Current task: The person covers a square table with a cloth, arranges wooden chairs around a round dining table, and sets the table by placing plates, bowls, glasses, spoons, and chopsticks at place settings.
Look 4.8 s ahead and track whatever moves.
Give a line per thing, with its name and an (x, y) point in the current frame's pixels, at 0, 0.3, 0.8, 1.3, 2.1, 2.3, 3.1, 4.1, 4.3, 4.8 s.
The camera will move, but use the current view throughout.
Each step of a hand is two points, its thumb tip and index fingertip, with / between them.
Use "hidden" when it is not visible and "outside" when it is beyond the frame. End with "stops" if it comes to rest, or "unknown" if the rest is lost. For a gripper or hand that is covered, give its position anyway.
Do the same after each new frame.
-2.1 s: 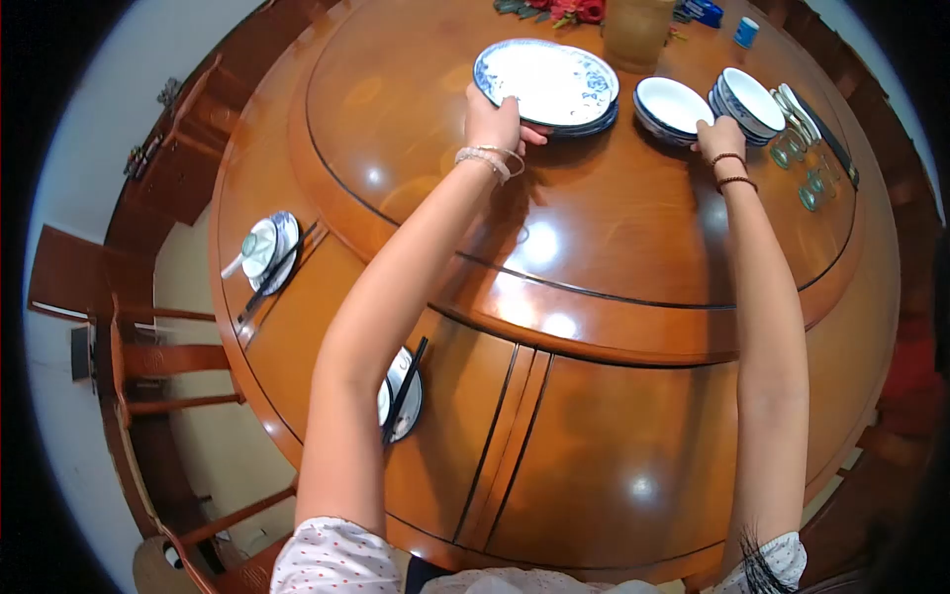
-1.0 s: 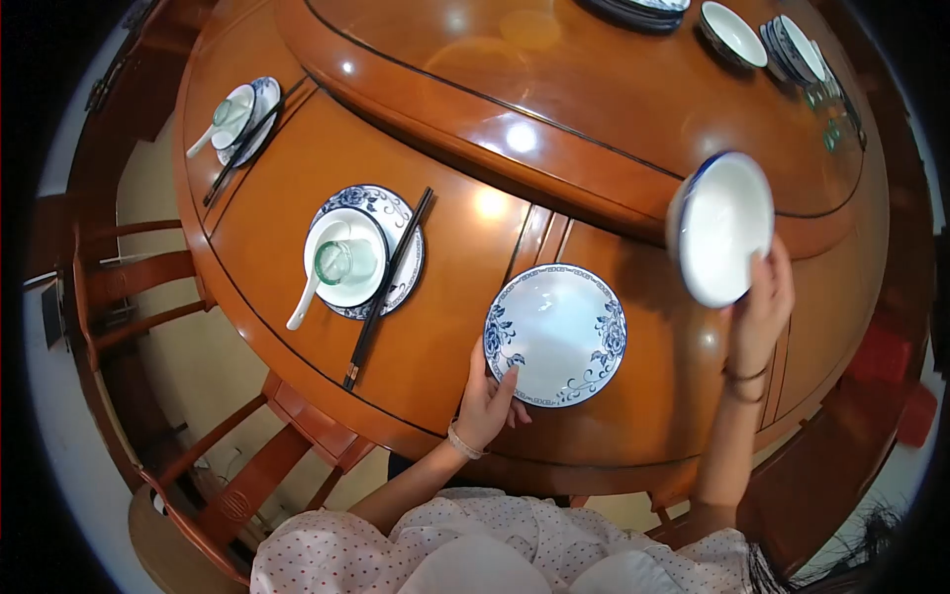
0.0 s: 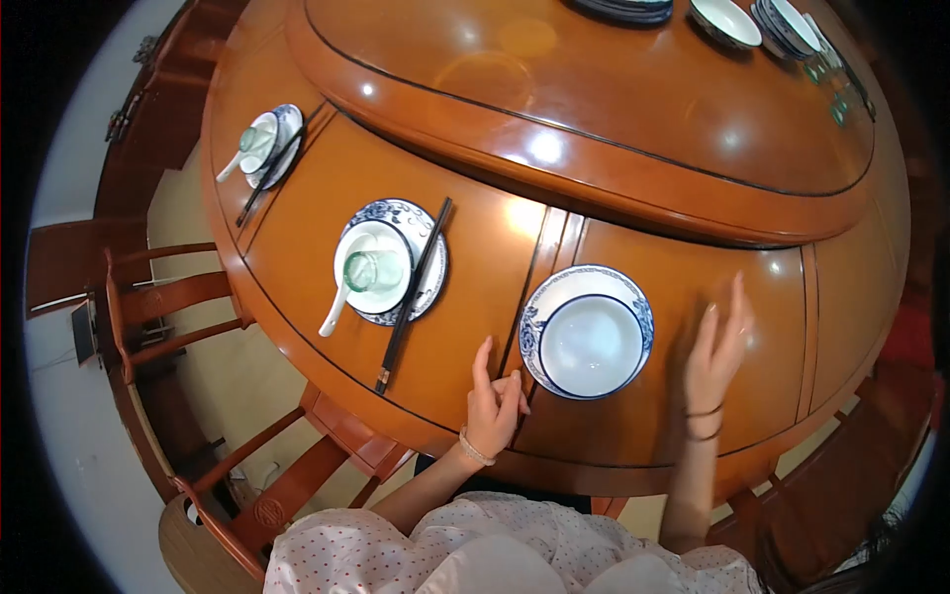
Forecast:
wooden lazy Susan turntable: (586, 74) (597, 44) (630, 31) (659, 46) (635, 67) stops
small clear drinking glass: (842, 108) (842, 108) (842, 108) (842, 108) (842, 108) (717, 73) (675, 130) (615, 347) (609, 354) (598, 353)
white ceramic soup spoon: hidden hidden (836, 53) (836, 53) (836, 53) (836, 53) (739, 34) (710, 351) (689, 365) (594, 377)
left hand: (517, 379)/(488, 341) (489, 375)/(463, 348) (504, 312)/(480, 280) (671, 200)/(667, 164) (753, 119)/(726, 57) (729, 102)/(698, 48) (674, 188)/(634, 102) (605, 373)/(638, 343) (601, 382)/(627, 335) (559, 396)/(555, 397)
right hand: (709, 307)/(724, 276) (726, 177)/(736, 141) (695, 163)/(713, 130) (591, 170)/(611, 113) (829, 171)/(820, 166) (797, 102)/(803, 103) (752, 58)/(756, 69) (696, 405)/(682, 392) (654, 422)/(636, 407) (549, 436)/(546, 428)

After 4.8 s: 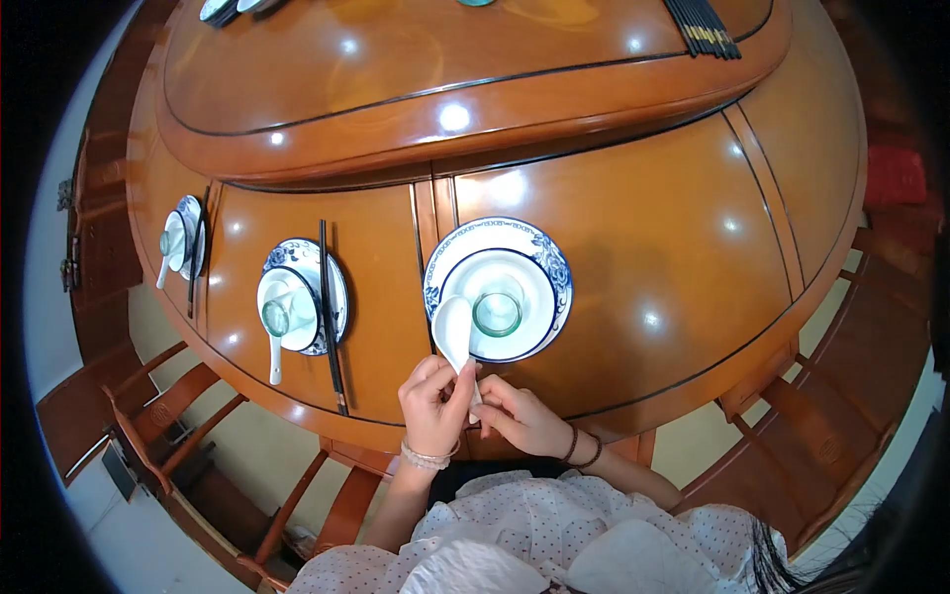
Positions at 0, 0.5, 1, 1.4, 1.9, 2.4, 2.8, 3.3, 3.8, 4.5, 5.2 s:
wooden lazy Susan turntable: (460, 33) (460, 33) (460, 33) (460, 33) (460, 33) (460, 33) (460, 33) (460, 33) (460, 33) (460, 33) outside
white ceramic soup spoon: (457, 345) (471, 329) (473, 319) (472, 338) stops
pair of black chopsticks: hidden hidden outside (667, 4) (649, 51) (662, 125) (558, 294) (564, 294) (546, 294) stops
left hand: (469, 368)/(469, 369) (477, 346)/(460, 370) (483, 348)/(461, 373) (493, 344)/(478, 375) (651, 119)/(666, 145) (659, 224)/(677, 244) (568, 408)/(587, 412) (576, 402)/(593, 412) (558, 399)/(582, 406) (517, 473)/(519, 473) (236, 242)/(256, 246)
right hand: (479, 409)/(477, 402) (676, 130)/(681, 110) (657, 57)/(691, 41) (663, 95)/(684, 76) (655, 88)/(665, 97) (663, 167)/(649, 153) (567, 373)/(562, 359) (573, 365)/(570, 353) (558, 355)/(555, 350) (633, 233)/(635, 227) (570, 56)/(570, 26)

